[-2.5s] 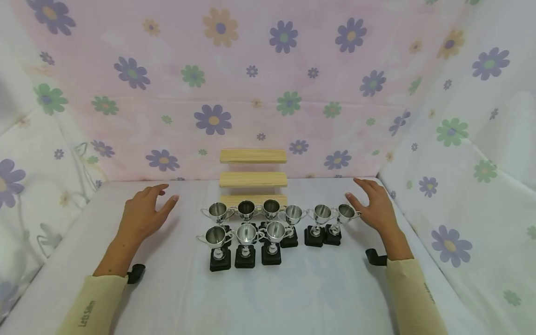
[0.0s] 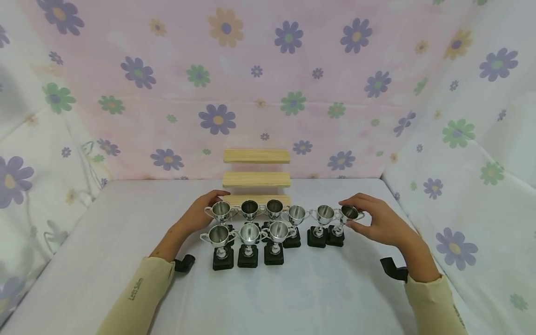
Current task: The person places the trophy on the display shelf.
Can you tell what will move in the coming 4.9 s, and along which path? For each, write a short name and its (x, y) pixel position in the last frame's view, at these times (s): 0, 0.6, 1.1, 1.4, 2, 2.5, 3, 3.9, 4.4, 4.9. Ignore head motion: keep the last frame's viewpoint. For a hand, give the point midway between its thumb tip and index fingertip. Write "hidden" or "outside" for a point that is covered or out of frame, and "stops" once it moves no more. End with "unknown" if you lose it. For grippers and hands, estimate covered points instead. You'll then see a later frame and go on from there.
small silver trophy with black base: (342, 225) (344, 221) (346, 212) (345, 202) (335, 178) (318, 161) (297, 147) (261, 133) (249, 133) (237, 135)
right hand: (337, 215) (341, 210) (344, 200) (341, 191) (331, 166) (312, 148) (291, 133) (253, 116) (238, 115) (228, 118)

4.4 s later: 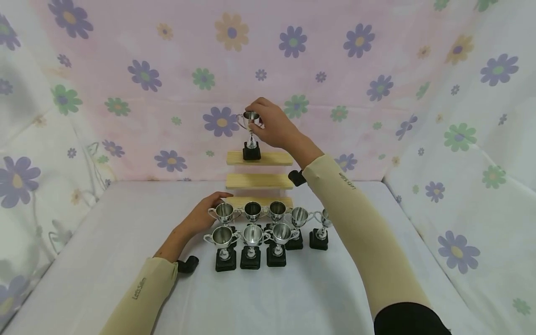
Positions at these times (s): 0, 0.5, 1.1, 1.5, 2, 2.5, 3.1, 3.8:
small silver trophy with black base: (252, 135) (241, 137) stops
right hand: (242, 117) (232, 121) (228, 120) (229, 119) (245, 110) (260, 135) (305, 174) (315, 204)

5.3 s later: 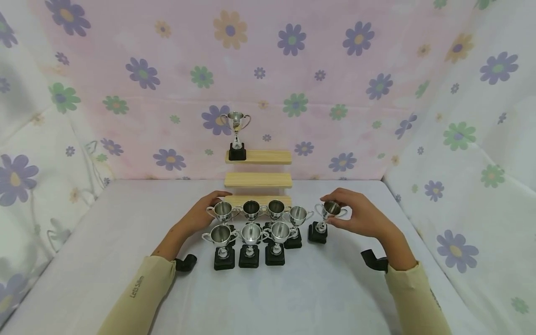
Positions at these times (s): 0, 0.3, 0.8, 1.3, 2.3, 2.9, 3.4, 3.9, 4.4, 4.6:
small silver trophy with black base: (323, 221) (324, 215) (326, 207) (325, 190) (298, 153) (278, 138) (269, 135) (265, 135) (261, 135) (261, 135)
right hand: (318, 212) (320, 204) (322, 196) (321, 179) (291, 139) (271, 124) (263, 118) (258, 117) (255, 118) (253, 118)

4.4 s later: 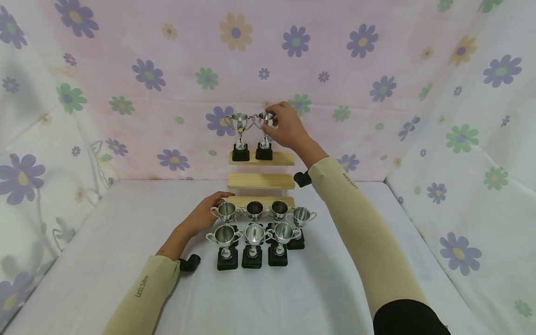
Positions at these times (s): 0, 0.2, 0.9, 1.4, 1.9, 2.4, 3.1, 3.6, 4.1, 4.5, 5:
right hand: (258, 119) (257, 119) (260, 119) (275, 120) (286, 140) (301, 168) (300, 205) (297, 216) (294, 218) (295, 218) (302, 211)

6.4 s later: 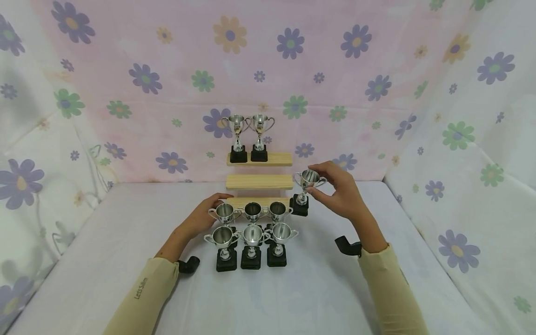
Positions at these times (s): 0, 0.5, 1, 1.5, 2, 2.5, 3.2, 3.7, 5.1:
small silver trophy with black base: (304, 193) (301, 171) (298, 152) (293, 138) (288, 134) (284, 136) stops
right hand: (303, 180) (302, 159) (298, 137) (292, 122) (286, 119) (282, 120) (280, 121) (290, 121) (299, 173)

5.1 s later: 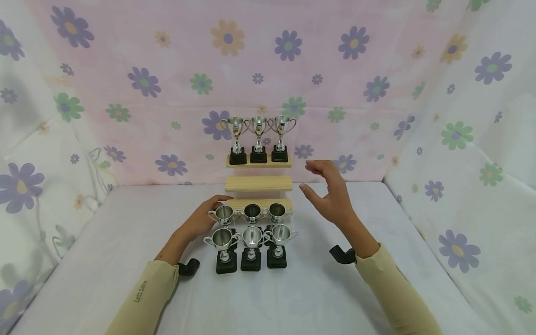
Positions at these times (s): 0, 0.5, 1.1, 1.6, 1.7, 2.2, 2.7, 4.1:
small silver trophy with black base: (278, 247) (278, 247) (278, 247) (279, 247) (279, 247) (280, 246) (283, 244) (292, 209)
right hand: (298, 174) (290, 199) (276, 226) (271, 237) (270, 237) (270, 237) (275, 233) (284, 195)

